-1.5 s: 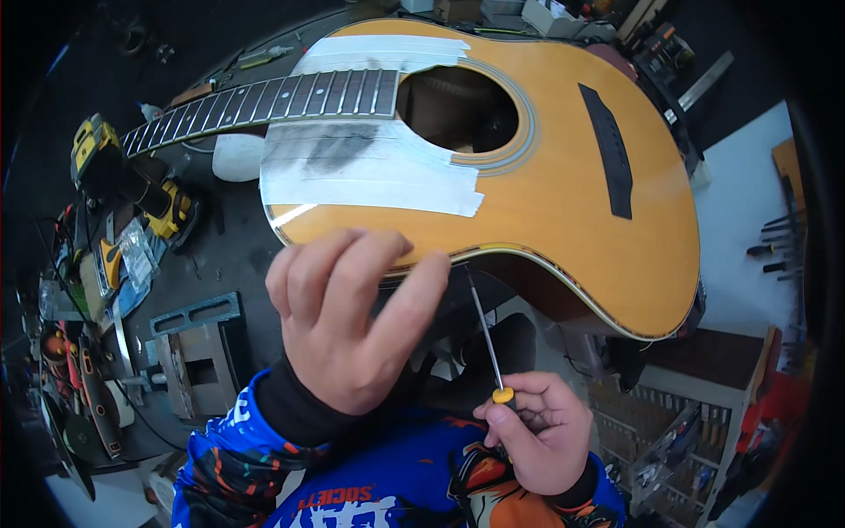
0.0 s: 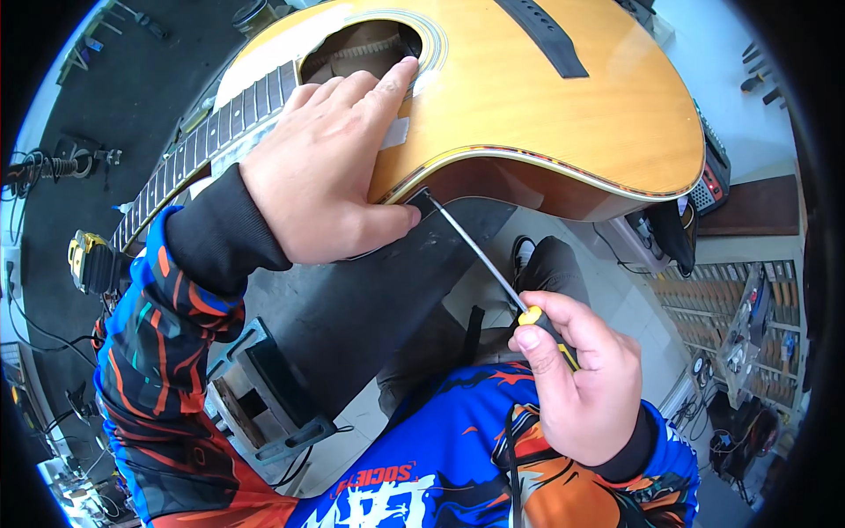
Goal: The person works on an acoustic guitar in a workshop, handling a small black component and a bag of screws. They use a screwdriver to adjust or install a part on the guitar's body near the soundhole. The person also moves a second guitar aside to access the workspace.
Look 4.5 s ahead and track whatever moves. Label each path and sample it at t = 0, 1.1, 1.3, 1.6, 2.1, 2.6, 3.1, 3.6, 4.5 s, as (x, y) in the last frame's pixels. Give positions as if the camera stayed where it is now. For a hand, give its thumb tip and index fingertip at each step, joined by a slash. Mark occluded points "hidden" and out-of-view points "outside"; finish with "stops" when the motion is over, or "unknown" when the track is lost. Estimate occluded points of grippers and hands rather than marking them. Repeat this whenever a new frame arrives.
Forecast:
left hand: (389, 207)/(417, 61) (400, 198)/(418, 58) (400, 198)/(417, 58) (397, 196)/(416, 56) (399, 194)/(411, 62) (391, 194)/(407, 59) (400, 192)/(409, 61) stops
right hand: (525, 333)/(530, 302) (525, 330)/(554, 303) (557, 302)/(526, 329) (525, 328)/(534, 314) (550, 303)/(530, 317) (516, 328)/(541, 300) (552, 294)/(514, 317) (540, 325)/(553, 303) (528, 316)/(553, 295)

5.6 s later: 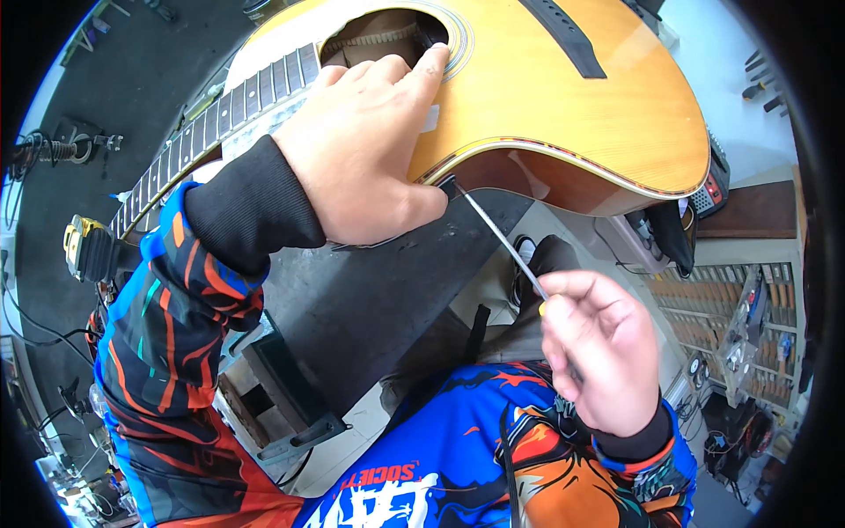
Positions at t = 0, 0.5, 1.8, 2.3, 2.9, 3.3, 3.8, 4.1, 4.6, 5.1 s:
yellow and black screwdriver: (541, 292) (545, 294) (535, 298) (528, 301) (538, 300) (540, 297) (564, 320) (561, 334) (550, 334) (570, 315)
left hand: (418, 185)/(439, 47) (411, 189)/(431, 50) (415, 189)/(434, 50) (412, 182)/(428, 43) (412, 183)/(433, 50) (412, 182)/(430, 48) (405, 206)/(436, 50) (352, 249)/(387, 94) (432, 375)/(443, 345) (352, 415)/(340, 399)
right hand: (552, 303)/(547, 295) (555, 306)/(559, 292) (562, 301)/(537, 292) (531, 324)/(551, 290) (542, 317)/(542, 295) (545, 308)/(533, 293) (569, 339)/(563, 319) (565, 343)/(559, 334) (554, 342)/(550, 333) (573, 324)/(568, 318)

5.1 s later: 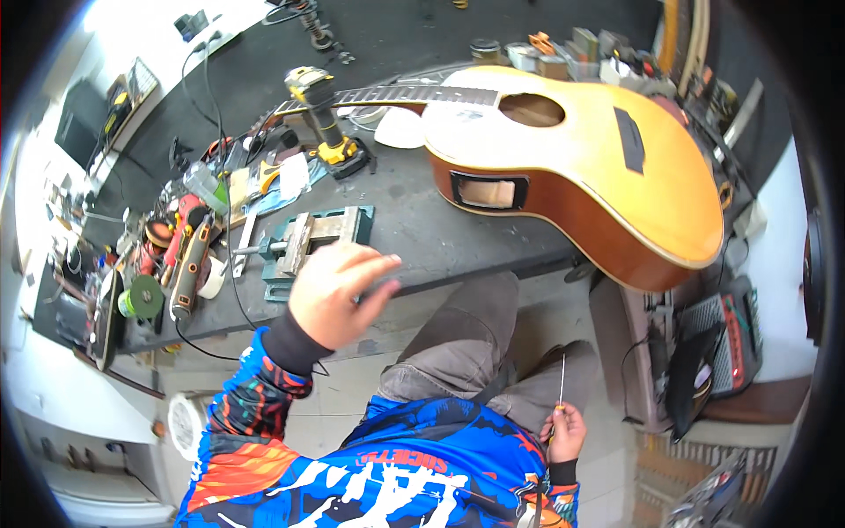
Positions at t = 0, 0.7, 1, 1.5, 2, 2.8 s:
left hand: (383, 283)/(391, 259) (361, 198)/(364, 195) (364, 201)/(365, 198) (366, 195)/(357, 191) (359, 189)/(354, 187) (350, 192)/(351, 186)

